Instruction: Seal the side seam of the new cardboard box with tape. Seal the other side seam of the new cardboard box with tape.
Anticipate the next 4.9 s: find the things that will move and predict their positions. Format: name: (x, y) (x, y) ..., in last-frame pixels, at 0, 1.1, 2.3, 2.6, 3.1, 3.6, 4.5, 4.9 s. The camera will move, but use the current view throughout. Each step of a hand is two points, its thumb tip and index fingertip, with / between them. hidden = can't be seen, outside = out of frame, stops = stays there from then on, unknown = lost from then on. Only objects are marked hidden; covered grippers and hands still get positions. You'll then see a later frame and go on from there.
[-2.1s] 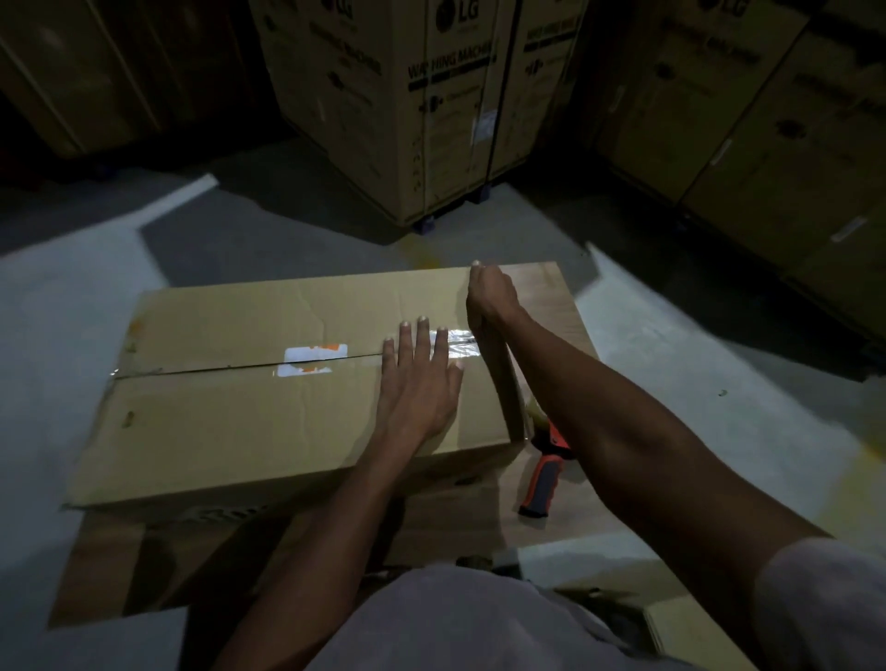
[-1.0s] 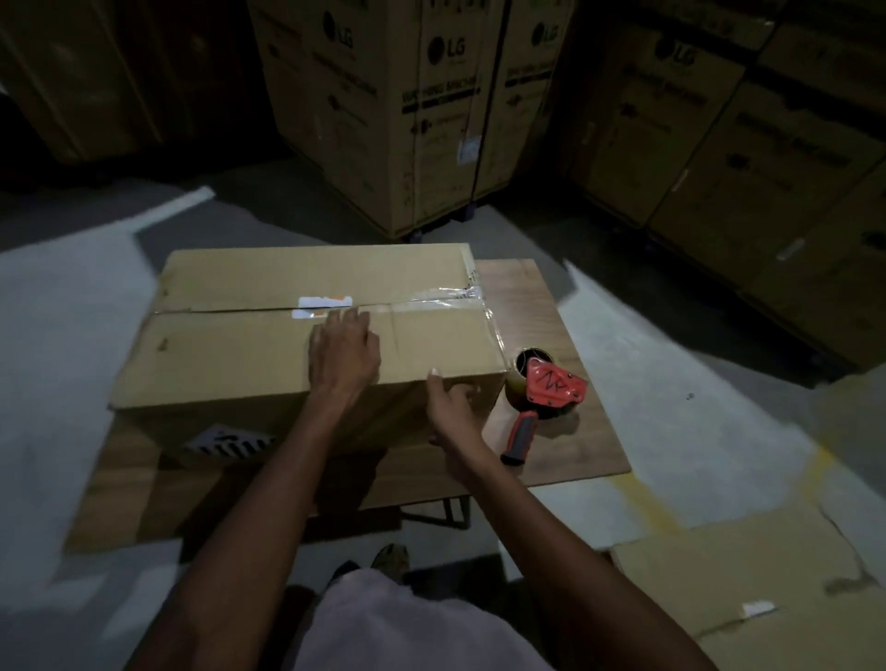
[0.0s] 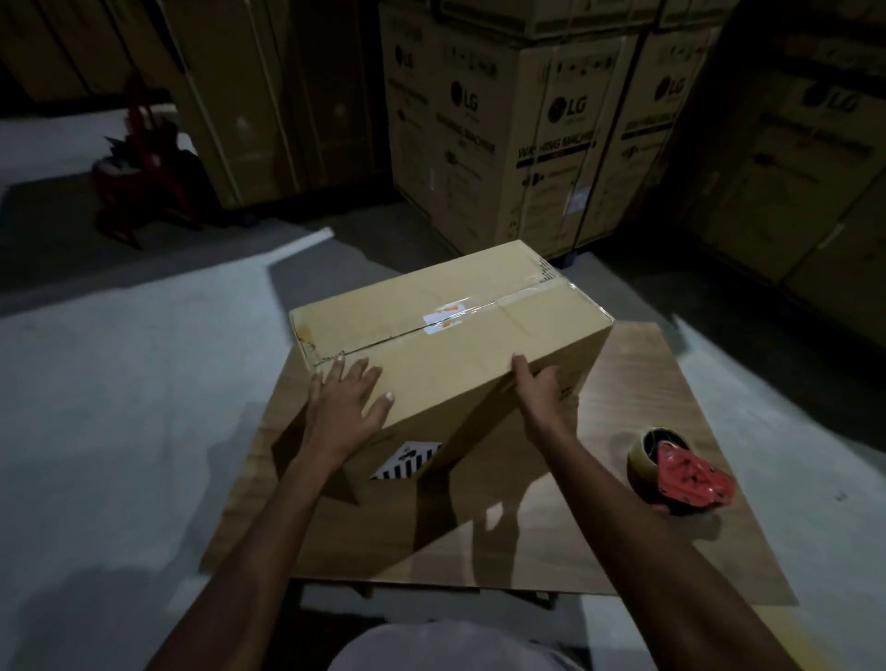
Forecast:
long brown cardboard box with torn white and orange label: (446, 346) (504, 395) (461, 355) (435, 376) (410, 426) (399, 404) (421, 414) (482, 424)
left hand: (388, 392)/(377, 369) (476, 462)/(475, 444) (424, 419)/(393, 384) (461, 461)/(440, 448) (532, 487)/(513, 446) (545, 440)/(516, 398) (588, 427)/(549, 383) (616, 386)/(565, 341)
right hand: (516, 353)/(550, 364) (556, 480)/(553, 448) (503, 434)/(580, 462) (531, 424)/(560, 405) (553, 424)/(569, 419) (555, 407)/(545, 403) (637, 405)/(600, 410) (651, 514)/(655, 521)

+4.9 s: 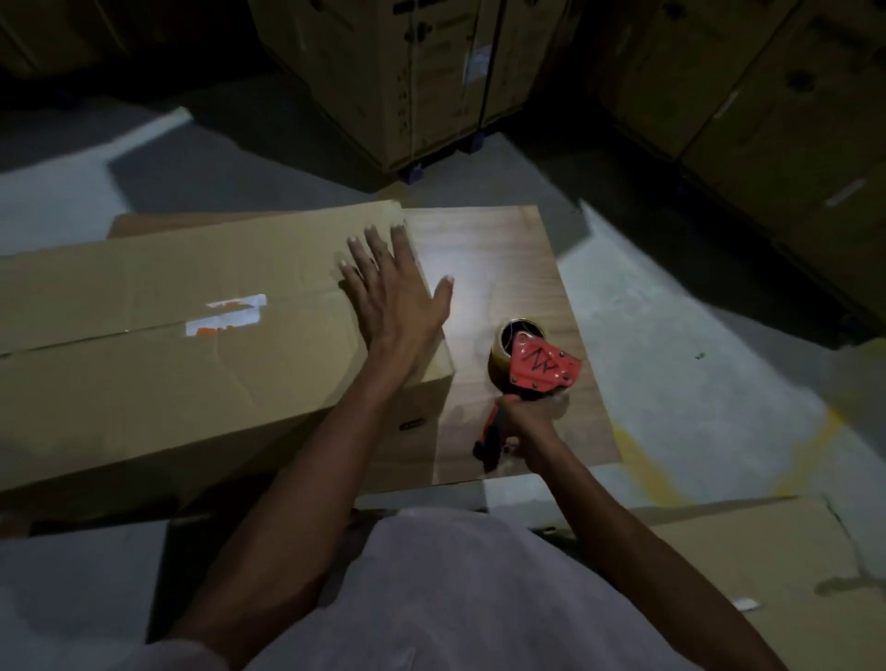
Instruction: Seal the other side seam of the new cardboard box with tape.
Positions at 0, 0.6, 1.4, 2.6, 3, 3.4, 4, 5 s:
red and black tape dispenser with clear tape roll: (533, 368) (540, 365) (586, 290) (541, 262) (563, 250) (556, 245) (543, 256) (536, 256)
left hand: (447, 281)/(390, 232) (471, 316)/(440, 258) (468, 276)/(473, 273) (452, 242)/(457, 250) (493, 210)/(479, 218) (495, 204)/(482, 205) (488, 221)/(476, 220) (471, 232)/(467, 230)
right hand: (498, 406)/(500, 412) (511, 413)/(517, 416) (546, 350)/(547, 366) (498, 325)/(495, 346) (524, 315)/(526, 340) (519, 304)/(513, 323) (507, 309)/(498, 334) (506, 307)/(496, 333)

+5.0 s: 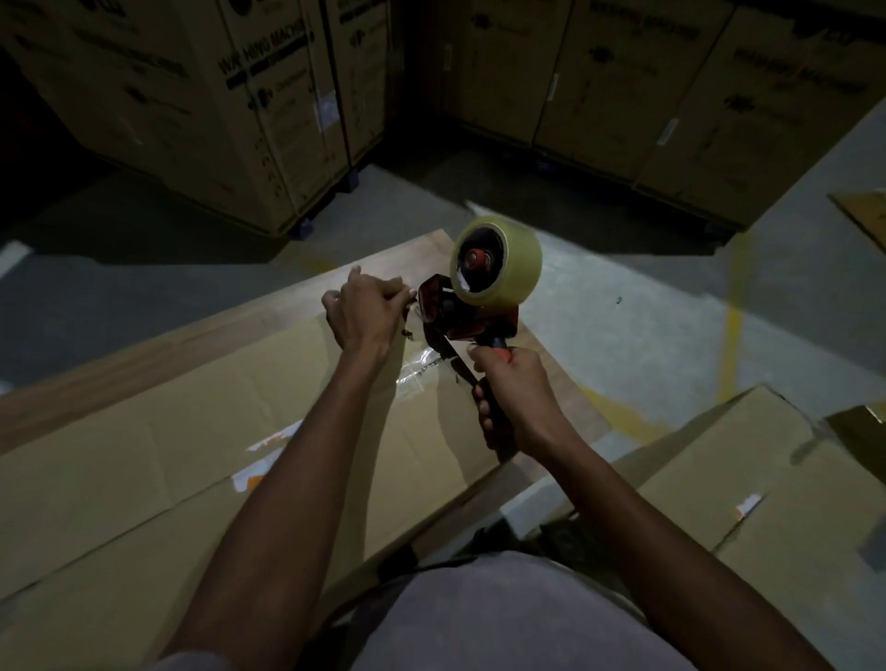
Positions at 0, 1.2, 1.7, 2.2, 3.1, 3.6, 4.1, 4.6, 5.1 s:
red and black tape dispenser with clear tape roll: (480, 291) (497, 322) (501, 333) (513, 353) (537, 381) (552, 403) (559, 406) (565, 423) (569, 429)
left hand: (408, 286)/(402, 284) (422, 315)/(420, 315) (427, 312)/(415, 317) (436, 330)/(430, 329) (447, 336)/(433, 336) (457, 349)/(444, 347) (462, 361)/(450, 359) (468, 370)/(454, 363) (479, 392)/(468, 393)
right hand: (474, 347)/(475, 375) (499, 386)/(506, 414) (505, 397)/(514, 423) (512, 421)/(520, 437) (538, 453)/(551, 481) (554, 474)/(567, 499) (560, 482)/(577, 508) (571, 504)/(578, 524) (564, 512)/(580, 532)

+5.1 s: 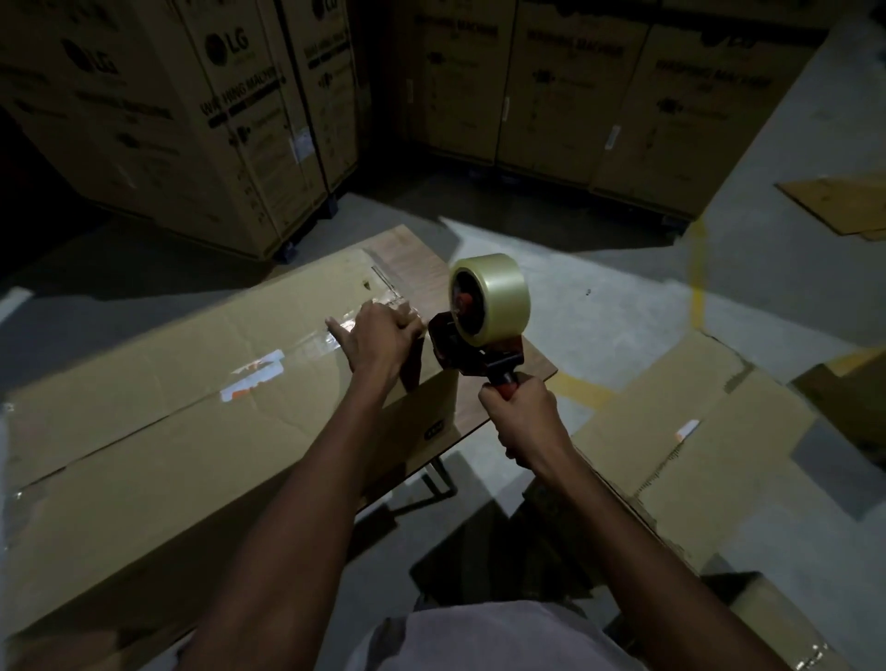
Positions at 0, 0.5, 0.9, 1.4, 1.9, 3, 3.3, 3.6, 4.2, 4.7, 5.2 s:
red and black tape dispenser with clear tape roll: (482, 325) (478, 321) (486, 326) (496, 347) (501, 347) (508, 341) (511, 343) (519, 356) (502, 367) (522, 364) (503, 376)
left hand: (415, 313)/(409, 320) (413, 314)/(409, 315) (417, 315)/(406, 312) (424, 324)/(414, 313) (431, 336)/(416, 326) (431, 333)/(417, 326) (434, 333)/(423, 329) (439, 334)/(423, 331) (440, 345)/(426, 336) (443, 345)/(434, 341) (440, 342)/(425, 335)
right hand: (485, 393)/(498, 405) (490, 388)/(502, 402) (498, 390)/(508, 404) (507, 415)/(520, 426) (511, 414)/(527, 425) (518, 409)/(536, 423) (523, 411)/(540, 424) (533, 426)/(550, 437) (523, 430)/(527, 435) (546, 433)/(563, 440) (534, 445)/(547, 450)

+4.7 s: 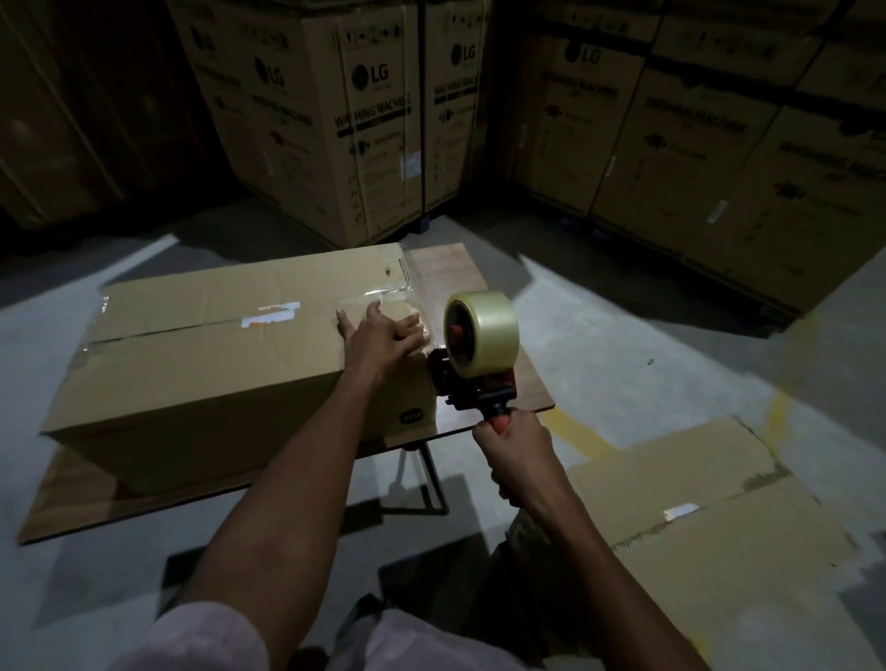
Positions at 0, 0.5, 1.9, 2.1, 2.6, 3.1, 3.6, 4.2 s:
red and black tape dispenser with clear tape roll: (476, 360) (460, 368) (447, 363) (455, 364) (437, 356) (491, 396) (502, 361) (496, 334)
left hand: (424, 331)/(421, 329) (423, 328)/(416, 322) (404, 338)/(414, 330) (406, 335)/(417, 323) (396, 331)/(411, 320) (434, 353)/(412, 333) (439, 358)/(416, 320) (441, 354)/(407, 324)
right hand: (481, 429)/(491, 438) (468, 438)/(478, 446) (454, 430)/(461, 438) (463, 434)/(470, 443) (455, 420)/(461, 420) (471, 459)/(473, 471) (478, 411)/(479, 428) (489, 373)/(499, 376)

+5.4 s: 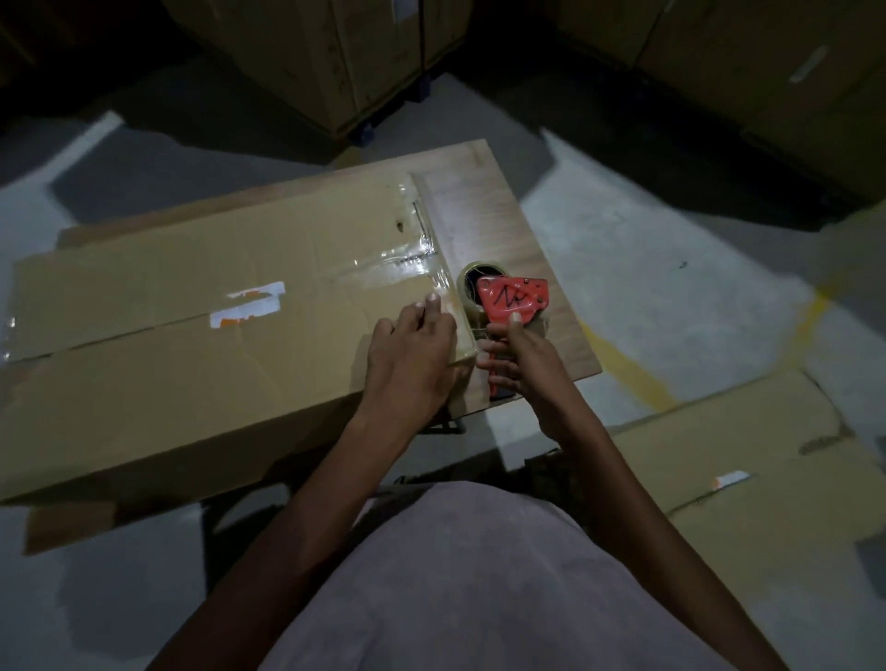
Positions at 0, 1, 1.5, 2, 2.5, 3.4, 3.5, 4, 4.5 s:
left hand: (467, 359)/(448, 316) (398, 272)/(384, 237) (389, 259)/(387, 259) (387, 258)/(384, 251) (386, 254)/(384, 247) (384, 252)/(382, 249) stops
right hand: (507, 317)/(484, 329) (420, 235)/(466, 201) (392, 159)/(437, 141) (438, 156)/(426, 153) (427, 167)/(391, 201) (454, 240)/(450, 243) (461, 251)/(444, 258) (486, 329)/(484, 317) (486, 357)/(495, 325)

